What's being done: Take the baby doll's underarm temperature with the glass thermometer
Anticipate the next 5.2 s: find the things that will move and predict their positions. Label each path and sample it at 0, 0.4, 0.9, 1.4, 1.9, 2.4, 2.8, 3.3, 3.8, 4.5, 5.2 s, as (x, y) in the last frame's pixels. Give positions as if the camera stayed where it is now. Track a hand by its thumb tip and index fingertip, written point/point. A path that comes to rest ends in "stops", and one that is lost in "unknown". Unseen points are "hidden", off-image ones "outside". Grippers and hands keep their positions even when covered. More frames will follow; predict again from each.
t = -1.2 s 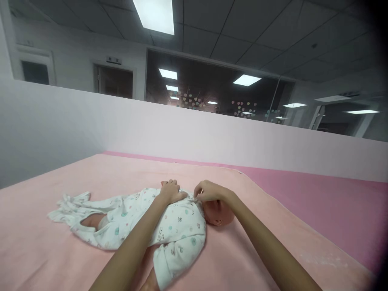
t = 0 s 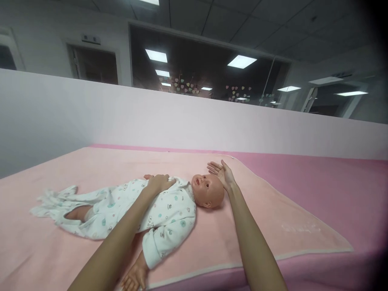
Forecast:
left hand: (175, 180)/(168, 182) (176, 179)/(169, 181) (176, 180)/(169, 182) (176, 179)/(169, 182) (175, 179)/(169, 182) (176, 179)/(169, 182) (176, 180)/(169, 181) (176, 180)/(169, 181) (176, 180)/(169, 182) (176, 180)/(170, 180) (179, 187)/(178, 177)
right hand: (220, 159)/(209, 163) (203, 169)/(201, 177) (204, 170)/(200, 174) (204, 170)/(201, 176) (205, 170)/(200, 170) (205, 170)/(201, 166) (205, 171)/(201, 174) (205, 171)/(201, 171) (205, 170)/(200, 171) (205, 170)/(201, 173) (210, 160)/(207, 162)

